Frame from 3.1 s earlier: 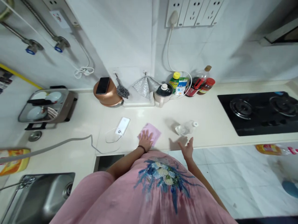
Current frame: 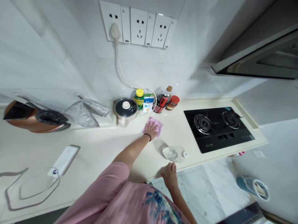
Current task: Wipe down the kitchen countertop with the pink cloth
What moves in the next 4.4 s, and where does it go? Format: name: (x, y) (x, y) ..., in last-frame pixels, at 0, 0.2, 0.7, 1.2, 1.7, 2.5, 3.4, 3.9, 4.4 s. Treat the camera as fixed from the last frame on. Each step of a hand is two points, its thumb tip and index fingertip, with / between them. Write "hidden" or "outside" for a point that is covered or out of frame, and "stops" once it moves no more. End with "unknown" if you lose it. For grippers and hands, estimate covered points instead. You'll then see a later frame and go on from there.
pink cloth: (153, 127) (150, 120) (151, 154) (109, 139) (133, 169) (136, 133) (135, 158) (88, 165) (126, 160)
left hand: (156, 132)/(157, 126) (154, 123)/(154, 118) (156, 164)/(158, 153) (114, 143)/(111, 135) (135, 181)/(139, 168) (140, 137)/(138, 129) (140, 167)/(140, 155) (97, 166)/(91, 158) (129, 167)/(129, 156)
right hand: (164, 174)/(167, 164) (164, 174)/(167, 163) (163, 173)/(168, 162) (162, 172)/(168, 162) (162, 172)/(168, 162) (163, 172)/(169, 163) (163, 170)/(169, 161) (162, 170)/(167, 163) (167, 162)/(181, 157)

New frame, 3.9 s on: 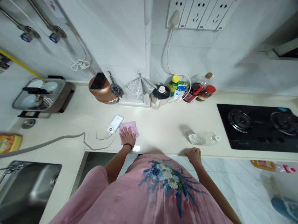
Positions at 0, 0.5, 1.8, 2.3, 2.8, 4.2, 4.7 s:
pink cloth: (129, 132) (155, 136) (130, 131) (167, 137) (130, 115) (181, 125) (148, 120)
clear plastic bottle: (203, 139) (203, 139) (196, 133) (207, 137) stops
left hand: (134, 134)/(130, 128) (158, 142)/(158, 134) (136, 134)/(131, 128) (170, 143)/(172, 135) (136, 116)/(130, 112) (186, 131)/(185, 124) (153, 124)/(149, 117)
right hand: (186, 152)/(192, 148) (193, 145)/(208, 145) (192, 137)/(202, 131) (189, 151)/(193, 150) (188, 154)/(193, 150) stops

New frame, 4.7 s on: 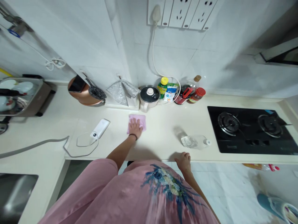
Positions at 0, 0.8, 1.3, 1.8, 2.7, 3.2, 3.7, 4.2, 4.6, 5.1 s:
pink cloth: (137, 123) (164, 144) (117, 144) (160, 149) (121, 127) (156, 145) (120, 124) (121, 146) (158, 145) (120, 120)
left hand: (142, 128)/(138, 120) (166, 153)/(168, 143) (119, 151)/(120, 141) (159, 158)/(164, 150) (127, 131)/(122, 125) (157, 153)/(160, 144) (125, 128)/(122, 121) (125, 153)/(124, 143) (159, 154)/(163, 146) (138, 131)/(136, 125)

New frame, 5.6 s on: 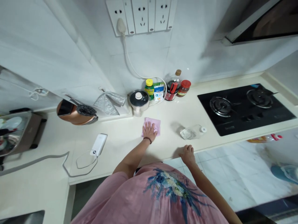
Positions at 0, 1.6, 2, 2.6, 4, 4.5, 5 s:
pink cloth: (151, 127) (118, 137) (151, 140) (114, 142) (129, 139) (165, 131) (117, 129)
left hand: (156, 131)/(152, 124) (124, 138)/(117, 135) (156, 146)/(153, 136) (119, 143)/(112, 140) (136, 142)/(129, 136) (168, 138)/(169, 129) (122, 129)/(115, 126)

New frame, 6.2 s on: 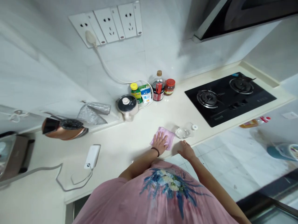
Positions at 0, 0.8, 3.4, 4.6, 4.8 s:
pink cloth: (162, 138) (136, 155) (134, 147) stops
white power bank with cable: (92, 156) (92, 156) (90, 158) (124, 135) (124, 135)
left hand: (167, 144)/(166, 135) (142, 161)/(139, 151) (107, 150)/(96, 146) (133, 147)/(134, 139) (135, 150)/(136, 143)

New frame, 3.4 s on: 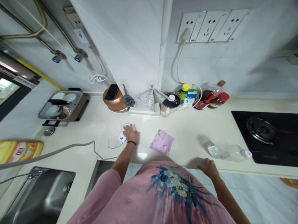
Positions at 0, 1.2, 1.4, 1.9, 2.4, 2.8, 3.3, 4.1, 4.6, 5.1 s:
pink cloth: (162, 142) (163, 142) (163, 141) (193, 146) (160, 139) (155, 140) (156, 141) (163, 141) (209, 144) (193, 116)
clear plastic bottle: (229, 152) (229, 152) (229, 152) (229, 152) (229, 152) (226, 149) (236, 150) (250, 151) (253, 154) (253, 154)
white power bank with cable: (124, 133) (157, 127) stops
left hand: (138, 133)/(131, 126) (161, 142)/(164, 135) (161, 145)/(163, 139) (194, 153)/(194, 145) (165, 143)/(160, 137) (161, 144)/(155, 138) (161, 144)/(156, 138) (169, 144)/(164, 137) (216, 151)/(217, 145) (203, 121)/(201, 117)

